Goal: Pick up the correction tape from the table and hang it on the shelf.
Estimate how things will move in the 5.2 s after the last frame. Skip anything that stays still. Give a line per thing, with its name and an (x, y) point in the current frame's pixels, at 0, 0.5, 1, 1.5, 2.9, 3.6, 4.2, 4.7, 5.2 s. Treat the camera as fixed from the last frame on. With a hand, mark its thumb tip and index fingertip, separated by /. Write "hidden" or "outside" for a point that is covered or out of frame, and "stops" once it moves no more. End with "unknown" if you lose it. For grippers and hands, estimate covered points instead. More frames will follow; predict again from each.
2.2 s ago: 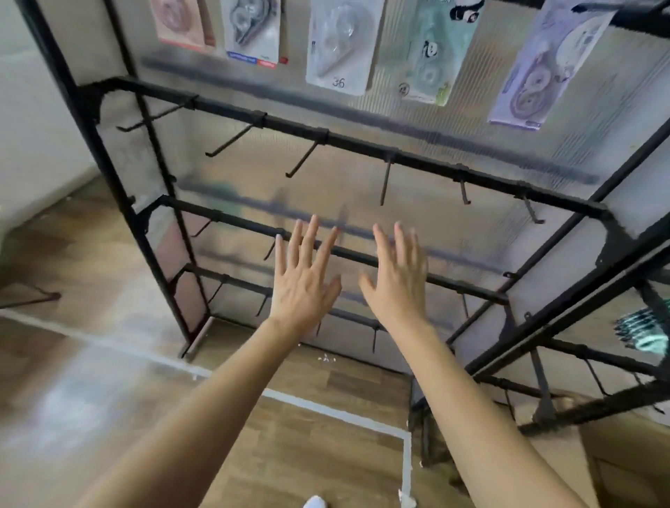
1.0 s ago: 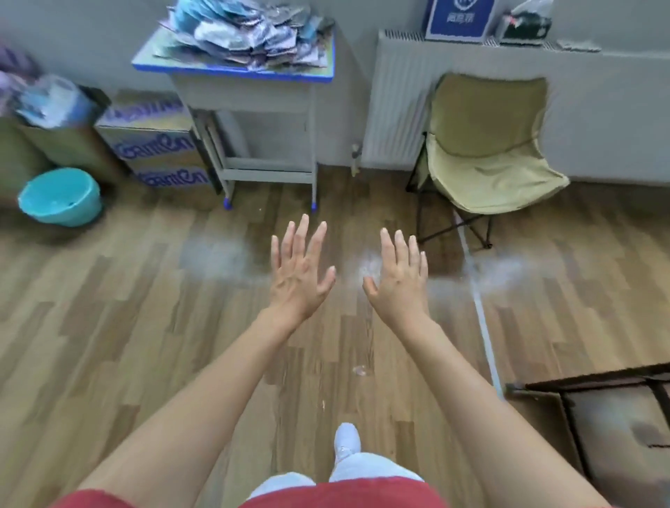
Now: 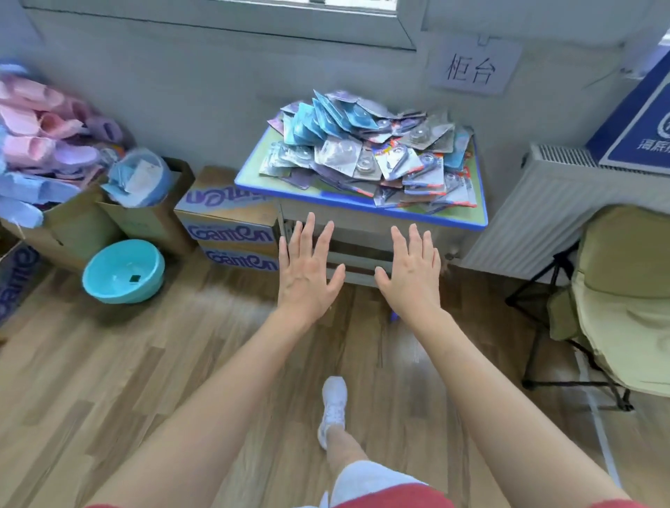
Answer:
purple correction tape pack: (343, 97) (343, 97) (343, 97) (348, 101) (371, 104) (451, 200) (514, 485) outside hidden
white correction tape pack: (376, 108) (376, 108) (376, 108) (373, 112) (412, 120) (478, 256) outside hidden hidden
left hand: (339, 261)/(327, 217) (330, 138)/(319, 111) (346, 89)/(341, 65) (359, 104)/(351, 89) (378, 116)/(374, 93) (445, 220)/(465, 191) outside/(553, 505) outside unknown
right hand: (379, 262)/(398, 221) (358, 145)/(372, 114) (365, 103)/(384, 88) (369, 99)/(386, 99) (387, 120)/(417, 110) (451, 239)/(502, 246) outside unknown

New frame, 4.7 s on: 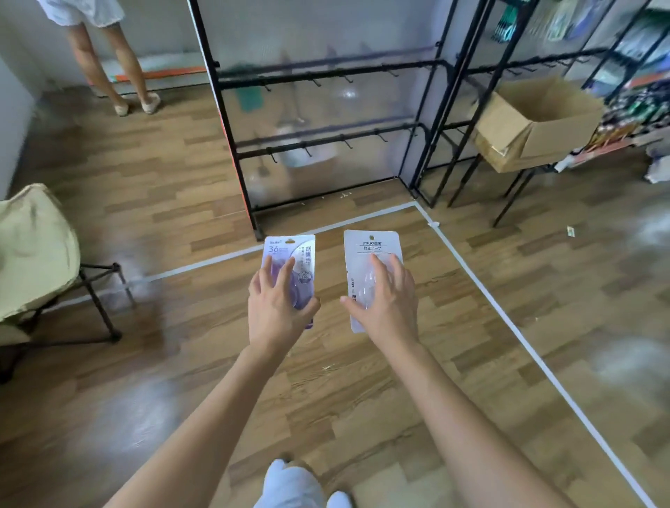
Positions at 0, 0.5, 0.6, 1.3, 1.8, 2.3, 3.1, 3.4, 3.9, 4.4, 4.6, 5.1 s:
purple correction tape pack: (289, 279) (334, 141) (340, 123) (372, 15) outside outside outside outside outside outside outside outside
white correction tape pack: (374, 280) (403, 154) (405, 133) (426, 21) outside outside outside outside stops
left hand: (312, 296)/(289, 254) (352, 161)/(335, 127) (357, 142)/(341, 108) (387, 33)/(370, 7) outside outside outside outside outside outside outside outside
right hand: (343, 297)/(372, 256) (379, 167)/(404, 139) (382, 147)/(405, 121) (406, 35)/(425, 6) outside outside outside outside outside outside outside outside

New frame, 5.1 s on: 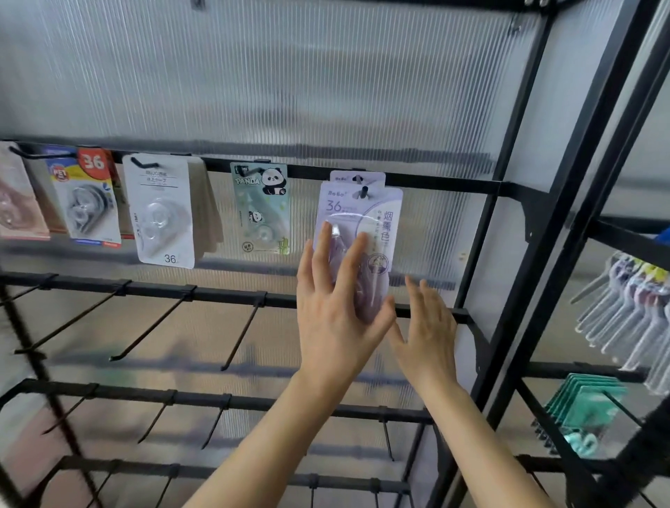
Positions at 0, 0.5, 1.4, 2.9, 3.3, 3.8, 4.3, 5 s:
purple correction tape pack: (357, 251) (354, 215) (356, 217) hidden hidden hidden hidden hidden
left hand: (390, 290)/(359, 234) (374, 258)/(357, 207) (329, 284)/(312, 243) unknown
right hand: (386, 311)/(410, 269) (384, 325)/(403, 287) (375, 311)/(389, 294) unknown

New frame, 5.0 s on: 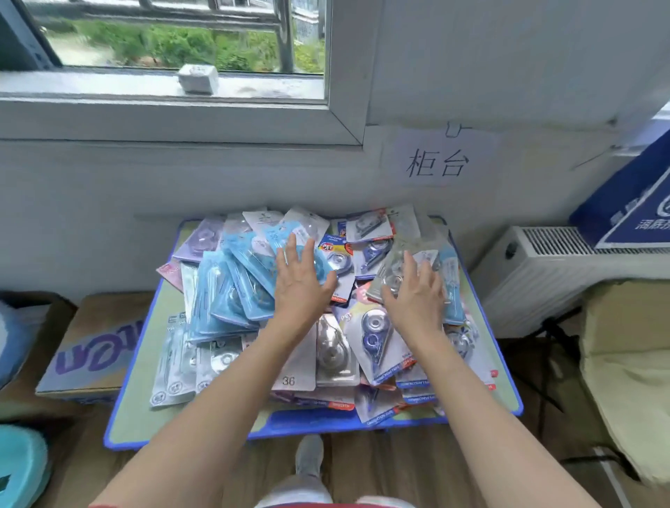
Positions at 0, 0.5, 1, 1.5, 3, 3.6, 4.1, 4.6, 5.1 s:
blue correction tape pack: (296, 249) (291, 241) (294, 234) (294, 236) outside hidden hidden hidden hidden
beige correction tape pack: (403, 270) (410, 265) (411, 261) (414, 251) outside hidden hidden hidden hidden
left hand: (332, 269)/(307, 235) (338, 254)/(307, 225) (336, 251)/(302, 217) (326, 248)/(298, 221) outside unknown
right hand: (384, 282)/(410, 249) (367, 270)/(407, 244) (377, 274)/(411, 239) (383, 266)/(414, 227) outside unknown

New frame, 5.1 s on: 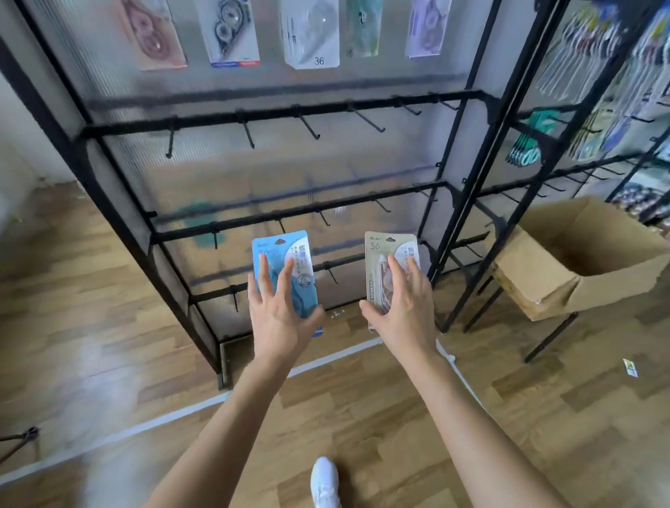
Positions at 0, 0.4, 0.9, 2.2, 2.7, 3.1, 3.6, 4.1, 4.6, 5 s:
blue correction tape pack: (286, 283) (278, 211) (238, 199) (188, 190) (186, 166) (184, 152) stops
beige correction tape pack: (393, 281) (365, 207) (319, 180) (276, 182) (275, 172) (274, 173) (273, 187) (273, 184) (260, 154) (252, 145)
left hand: (317, 303)/(287, 255) (308, 221)/(280, 177) (277, 205)/(242, 169) (208, 199)/(178, 157) (203, 177)/(181, 134) (205, 177)/(168, 137) (200, 144)/(179, 103) (207, 157)/(194, 120) (205, 164)/(190, 126) (202, 164)/(190, 127)
right hand: (361, 300)/(392, 255) (340, 217)/(362, 176) (303, 195)/(315, 152) (238, 193)/(255, 157) (238, 181)/(257, 146) (238, 181)/(256, 144) (236, 198)/(255, 164) (244, 204)/(254, 163) (239, 171)/(245, 132) (242, 170)/(243, 135)

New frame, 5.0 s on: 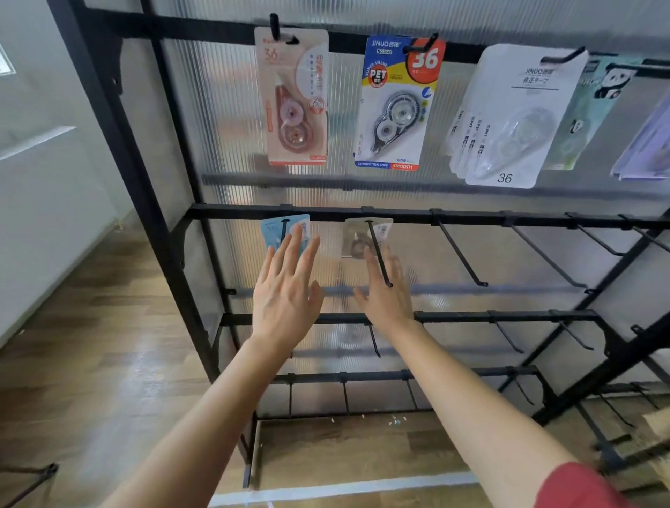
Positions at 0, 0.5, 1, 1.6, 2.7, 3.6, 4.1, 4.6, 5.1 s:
left hand: (311, 284)/(310, 238) (335, 391)/(341, 337) outside/(338, 470) outside unknown
right hand: (354, 286)/(366, 242) (368, 382)/(380, 330) outside/(404, 460) outside unknown

